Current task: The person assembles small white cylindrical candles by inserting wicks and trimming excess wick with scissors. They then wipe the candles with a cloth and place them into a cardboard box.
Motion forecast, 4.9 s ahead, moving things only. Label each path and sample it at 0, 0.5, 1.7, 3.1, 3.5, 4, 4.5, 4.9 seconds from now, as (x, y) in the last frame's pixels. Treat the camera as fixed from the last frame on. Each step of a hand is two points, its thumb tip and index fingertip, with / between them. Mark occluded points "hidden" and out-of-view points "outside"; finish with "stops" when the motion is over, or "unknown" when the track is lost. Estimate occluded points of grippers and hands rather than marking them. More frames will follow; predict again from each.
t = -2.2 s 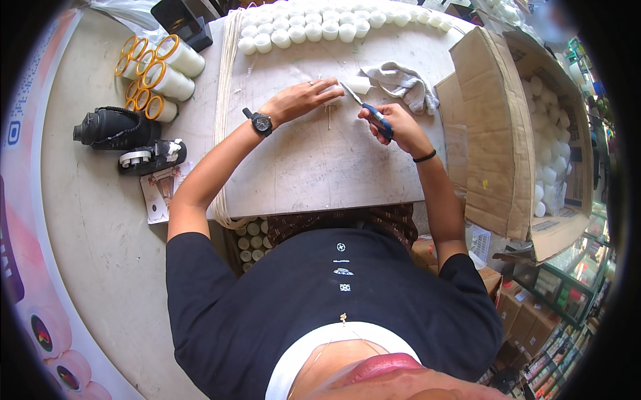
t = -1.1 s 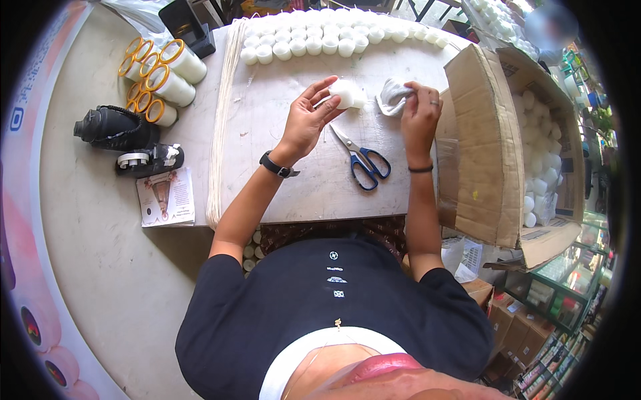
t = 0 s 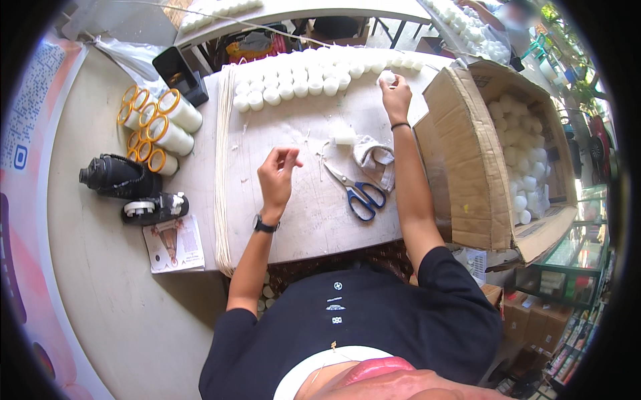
blue-handled scissors: (356, 192) (356, 192) (356, 192) (356, 192) (353, 186) (356, 197) (348, 205) (353, 203)
small white candle: (387, 78) (404, 73) hidden hidden hidden hidden hidden hidden
small white candle: (344, 136) (344, 136) (324, 158) (322, 161) (299, 161) (288, 163) (308, 177) (311, 176)
left hand: (296, 152)/(298, 145) (281, 155)/(273, 135) (339, 167)/(320, 141) (307, 168)/(321, 142) (275, 162)/(303, 144) (263, 171)/(298, 150) (289, 187)/(302, 152) (291, 186)/(307, 153)
right hand: (382, 81)/(393, 77) (392, 74)/(407, 69) (342, 161)/(342, 157) (360, 170)/(360, 162) (361, 204)/(364, 189) (348, 215)/(350, 185) (338, 227)/(339, 193) (344, 225)/(344, 193)

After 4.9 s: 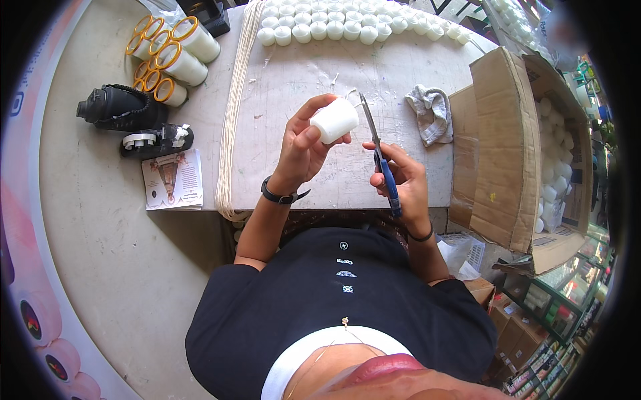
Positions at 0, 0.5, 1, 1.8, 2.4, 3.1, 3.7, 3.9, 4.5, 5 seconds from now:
white-grey cloth: (431, 114) (431, 114) (431, 114) (423, 102) (378, 126) (438, 123) (346, 92) (383, 75) (333, 77) (300, 82)
small white candle: (335, 120) (336, 122) (340, 123) (338, 110) (357, 111) (330, 107) (317, 105) (264, 113) (242, 126) (233, 156)
left hand: (312, 126)/(333, 94) (316, 130)/(336, 97) (320, 127)/(337, 98) (334, 126)/(329, 86) (364, 131)/(360, 91) (336, 122)/(323, 83) (319, 117)/(311, 84) (264, 126)/(254, 93) (244, 138)/(230, 109) (235, 170)/(218, 137)
right hand: (362, 180)/(367, 145) (365, 180)/(367, 147) (371, 180)/(369, 159) (416, 109)/(431, 94) (390, 120)/(385, 105) (453, 125)/(453, 103) (357, 91)/(358, 81) (395, 68)/(395, 62) (341, 77)/(334, 62) (298, 85)/(291, 75)

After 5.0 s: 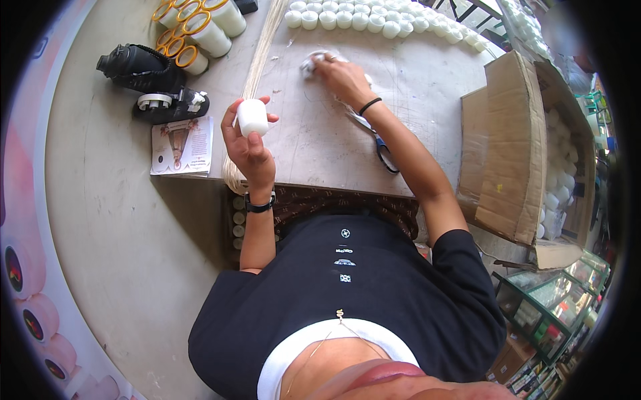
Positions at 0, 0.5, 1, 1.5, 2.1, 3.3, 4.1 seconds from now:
blue-handled scissors: (381, 145) (381, 145) (381, 145) (387, 142) (380, 156) (223, 144) (250, 136)
white-grey cloth: (320, 66) (287, 57) (441, 117) (423, 101) (427, 119) (375, 106) (301, 125)
small white candle: (252, 118) (247, 140) (256, 128) (395, 127) (390, 131) (182, 117) (199, 107)
left hand: (253, 130)/(239, 99) (247, 156)/(232, 119) (253, 141)/(245, 107) (397, 138)/(390, 113) (398, 145)/(389, 110) (171, 127)/(195, 102) (182, 120)/(210, 88)
right hand: (319, 68)/(313, 59) (288, 59)/(276, 55) (447, 108)/(447, 93) (433, 93)/(439, 84) (417, 122)/(431, 119) (369, 109)/(376, 94) (302, 150)/(289, 126)

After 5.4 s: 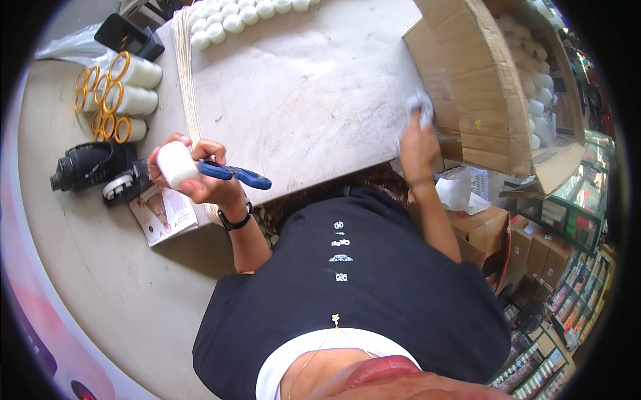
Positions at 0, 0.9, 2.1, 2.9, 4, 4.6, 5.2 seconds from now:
blue-handled scissors: (230, 173) (287, 140) (298, 133) stops
white-grey cloth: (419, 110) (394, 99) (394, 99) (380, 52) (551, 73) (512, 66) (526, 58)
small white candle: (177, 165) (314, 103) hidden hidden hidden hidden hidden
left hand: (171, 186)/(162, 144) (315, 128)/(305, 89) (299, 113)/(294, 111) outside (549, 59)/(536, 53) (524, 52)/(543, 42) (545, 38)/(535, 54)
right hand: (416, 126)/(419, 109) (314, 109)/(319, 88) (377, 57)/(388, 52) (402, 73)/(418, 57) unknown

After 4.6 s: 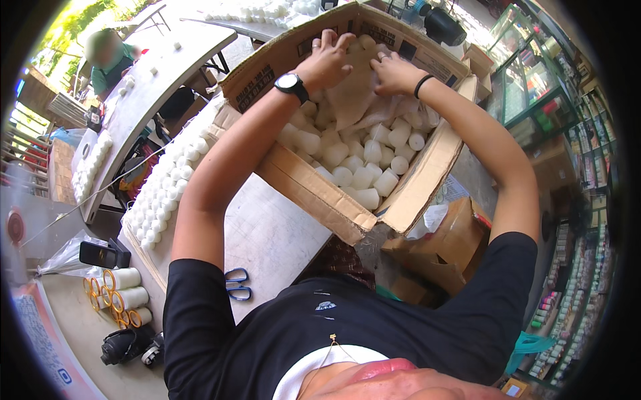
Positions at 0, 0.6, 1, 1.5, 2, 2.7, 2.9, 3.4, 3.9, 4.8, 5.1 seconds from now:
white-grey cloth: (357, 90) (353, 75) (337, 91) (344, 78) (337, 81) (310, 110) (297, 120) (331, 110) (362, 106) (405, 34) (341, 58)
small white candle: hidden hidden hidden hidden hidden hidden hidden hidden (330, 89) (262, 122) (235, 154)
left hand: (349, 70)/(354, 37) (347, 36)/(358, 58) (340, 42)/(337, 70) (339, 47)/(349, 64) (319, 39)/(318, 70) (278, 64)/(302, 72) (264, 81)/(283, 84) (308, 71)/(340, 76) (334, 74)/(361, 85) (308, 133)/(244, 81) (277, 152)/(210, 130)
right hand: (379, 88)/(375, 65) (346, 54)/(347, 41) (334, 66)/(343, 55) (351, 56)/(347, 41) (334, 69)/(335, 44) (292, 73)/(284, 53) (271, 82)/(274, 69) (299, 67)/(321, 60) (392, 18)/(368, 55) (408, 18)/(387, 17) (367, 32)/(348, 29)

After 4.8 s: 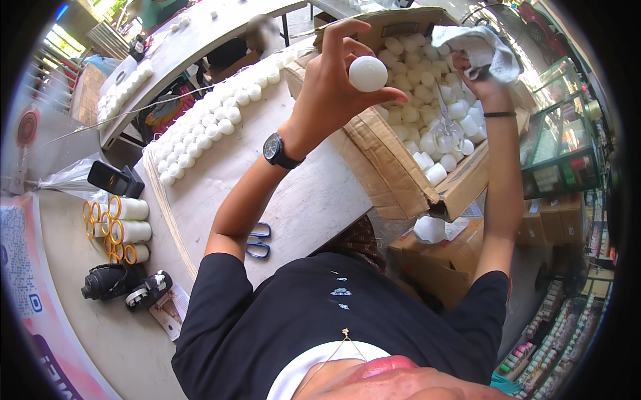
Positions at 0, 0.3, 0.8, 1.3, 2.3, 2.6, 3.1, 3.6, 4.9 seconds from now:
white-grey cloth: (479, 51) (420, 52) (438, 56) (404, 61) (433, 60) (417, 66) (443, 43) (436, 49) (428, 46)
small white candle: (368, 74) (328, 94) (297, 105) (277, 162) stops
small white candle: hidden hidden hidden hidden (420, 42) (415, 42) hidden hidden (415, 73)
left hand: (400, 100)/(363, 32) (366, 107)/(317, 61) (329, 115)/(299, 88) (283, 164)/(268, 143) (442, 69)/(434, 22) (430, 65)/(427, 27) (431, 33)/(417, 39) (419, 33)/(418, 47) (405, 45)/(413, 75)
right hand: (487, 39)/(469, 31) (451, 37)/(434, 29) (454, 35)/(440, 30) (424, 36)/(407, 39) (447, 27)/(415, 24) (442, 31)/(410, 24) (464, 32)/(427, 26) (459, 33)/(434, 26) (430, 43)/(419, 37)

